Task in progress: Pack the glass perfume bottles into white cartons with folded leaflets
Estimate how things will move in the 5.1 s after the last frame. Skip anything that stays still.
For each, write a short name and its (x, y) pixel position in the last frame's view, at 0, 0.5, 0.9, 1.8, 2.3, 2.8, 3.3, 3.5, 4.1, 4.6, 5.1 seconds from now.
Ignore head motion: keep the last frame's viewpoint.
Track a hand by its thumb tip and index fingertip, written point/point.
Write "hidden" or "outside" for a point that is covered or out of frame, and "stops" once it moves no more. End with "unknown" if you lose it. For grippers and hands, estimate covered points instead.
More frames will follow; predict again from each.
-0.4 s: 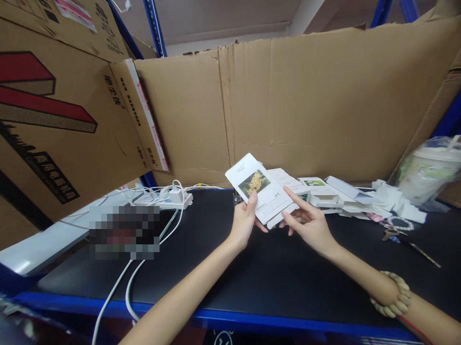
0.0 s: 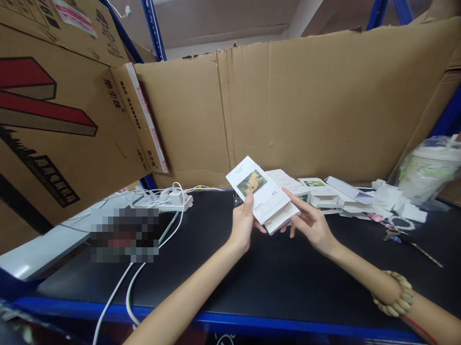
white carton with yellow flower picture: (261, 194) (261, 191) (260, 193) (269, 197) (282, 213) (267, 206) (271, 206) (270, 204) (270, 204) (270, 204) (265, 206)
folded white paper insert: (349, 190) (349, 190) (349, 190) (349, 190) (349, 190) (349, 190) (373, 167) (346, 161) (293, 204) (306, 204) (312, 208)
left hand: (254, 189)/(268, 203) (256, 191)/(266, 216) (255, 191)/(272, 215) (268, 199)/(277, 225) (281, 216)/(266, 194) (268, 207)/(255, 195) (278, 222)/(282, 216) (291, 231)/(292, 216) (274, 198)/(269, 189) (283, 228)/(295, 209) (259, 202)/(251, 185)
right hand: (289, 215)/(275, 188) (290, 209)/(276, 190) (290, 207)/(278, 193) (280, 221)/(280, 185) (282, 210)/(270, 225) (339, 182)/(350, 176) (360, 173)/(374, 168) (343, 176)/(347, 166) (300, 213)/(304, 174) (302, 203)/(291, 190) (327, 185)/(293, 188)

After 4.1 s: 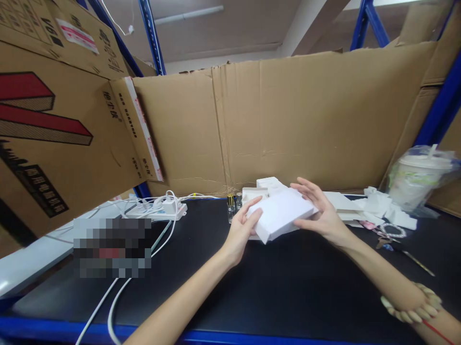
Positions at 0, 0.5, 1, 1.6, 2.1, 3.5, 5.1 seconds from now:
white carton with yellow flower picture: (252, 196) (252, 196) (257, 215) (262, 215) (269, 222) (272, 226) hidden
folded white paper insert: (281, 213) (294, 213) (300, 217) (300, 217) (304, 213) (270, 206) hidden
left hand: (264, 207)/(261, 197) (274, 237)/(285, 218) (251, 211)/(244, 194) (263, 224)/(262, 204) (271, 230)/(270, 223) (264, 225)/(267, 215) unknown
right hand: (290, 222)/(294, 182) (291, 212)/(283, 198) (315, 193)/(285, 196) (312, 193)/(283, 198) (326, 190)/(295, 186) (277, 226)/(271, 211) (282, 226)/(274, 212)

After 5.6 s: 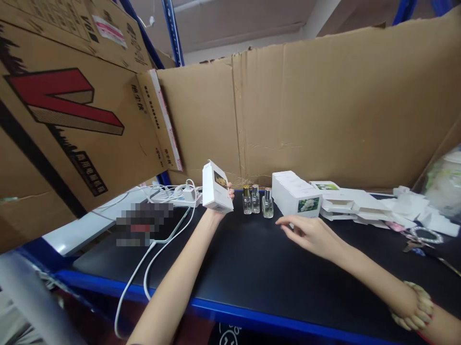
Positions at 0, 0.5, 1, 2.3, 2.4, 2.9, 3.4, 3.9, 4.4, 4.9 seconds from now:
white carton with yellow flower picture: (217, 187) (219, 196) (224, 198) (231, 198) (237, 204) (226, 198) (228, 197) (230, 198) (222, 202) (225, 199)
left hand: (219, 184)/(225, 178) (223, 190)/(229, 186) (220, 193)/(221, 192) (218, 188)/(222, 191) (221, 187)/(225, 192) (203, 186)/(218, 188) (205, 184)/(217, 187) (206, 183)/(217, 183) (198, 187)/(214, 186) (198, 189)/(216, 187)
right hand: (285, 228)/(275, 228) (264, 185)/(255, 170) (268, 192)/(261, 185) (267, 192)/(265, 191) (268, 192)/(265, 191) (276, 191)/(264, 191) (271, 186)/(264, 185) (273, 185)/(263, 186) (272, 190)/(266, 191) (271, 190)/(266, 191)

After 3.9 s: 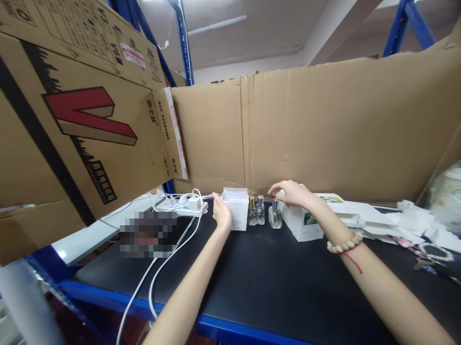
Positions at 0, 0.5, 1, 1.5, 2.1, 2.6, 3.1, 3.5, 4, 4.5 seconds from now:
white carton with yellow flower picture: (236, 209) (228, 213) (230, 210) (232, 212) (237, 208) (225, 208) (213, 208) (216, 208) (224, 203) (222, 196)
glass perfume bottle with gold cap: (252, 212) (252, 212) (252, 212) (252, 212) (252, 212) (252, 212) (252, 212) (252, 212) (248, 213) (257, 195)
left hand: (213, 194)/(223, 194) (204, 197)/(220, 197) (204, 200)/(221, 198) (203, 201)/(223, 201) (232, 198)/(227, 201) unknown
right hand: (279, 197)/(269, 198) (278, 202)/(271, 203) (277, 202)/(272, 203) (277, 202)/(271, 202) (273, 203)/(271, 204) (275, 206)/(268, 203) (275, 205)/(267, 203) (255, 205)/(245, 201) (245, 218)/(240, 207) (256, 194)/(253, 186)

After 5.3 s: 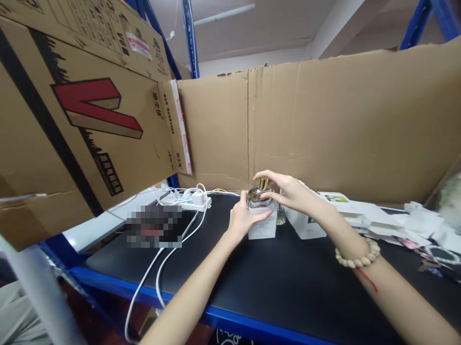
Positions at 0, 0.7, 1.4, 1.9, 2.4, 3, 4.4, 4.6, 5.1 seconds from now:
white carton with yellow flower picture: (263, 219) (266, 223) (260, 224) (258, 226) (262, 221) (266, 222) (270, 228) (269, 229) (269, 241)
left hand: (269, 211)/(253, 197) (270, 214)/(256, 198) (261, 212)/(258, 198) (263, 214)/(259, 195) (263, 208)/(258, 189) (255, 203)/(255, 201) (267, 210)/(263, 213) (266, 211)/(264, 211) (258, 198)/(256, 205)
right hand: (261, 196)/(254, 183) (259, 200)/(256, 197) (259, 206)/(262, 213) (250, 215)/(254, 211) (264, 211)/(266, 212) (275, 211)/(267, 209) (275, 209)/(269, 211) (275, 211)/(268, 214) (258, 250)/(260, 202)

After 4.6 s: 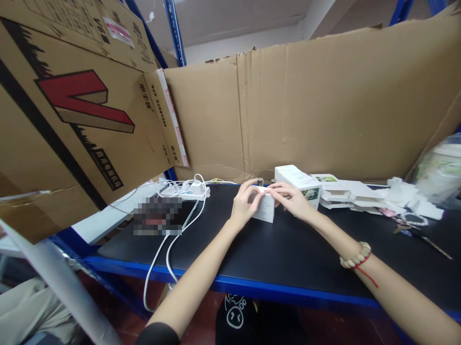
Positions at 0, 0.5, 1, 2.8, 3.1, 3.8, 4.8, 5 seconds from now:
white carton with yellow flower picture: (263, 205) (263, 215) (282, 225) (323, 203) stops
folded white paper insert: (364, 196) (364, 196) (364, 196) (355, 190) (356, 192) (274, 193) (237, 191) (238, 195)
white carton with light green picture: (331, 187) (331, 187) (331, 187) (331, 187) (331, 187) (331, 187) (330, 178) (347, 166)
left hand: (262, 193)/(260, 195) (253, 182)/(252, 189) (236, 185)/(242, 192) (262, 202)/(255, 215) (262, 202)/(254, 215) (274, 194)/(266, 203) (232, 201)/(245, 191) (234, 200)/(243, 193)
right hand: (269, 193)/(263, 196) (256, 228)/(256, 186) (274, 239)/(285, 197) (348, 187)/(354, 185) (341, 191)/(362, 176) (281, 217)/(273, 189) (348, 180)/(343, 176) (373, 169)/(368, 158)

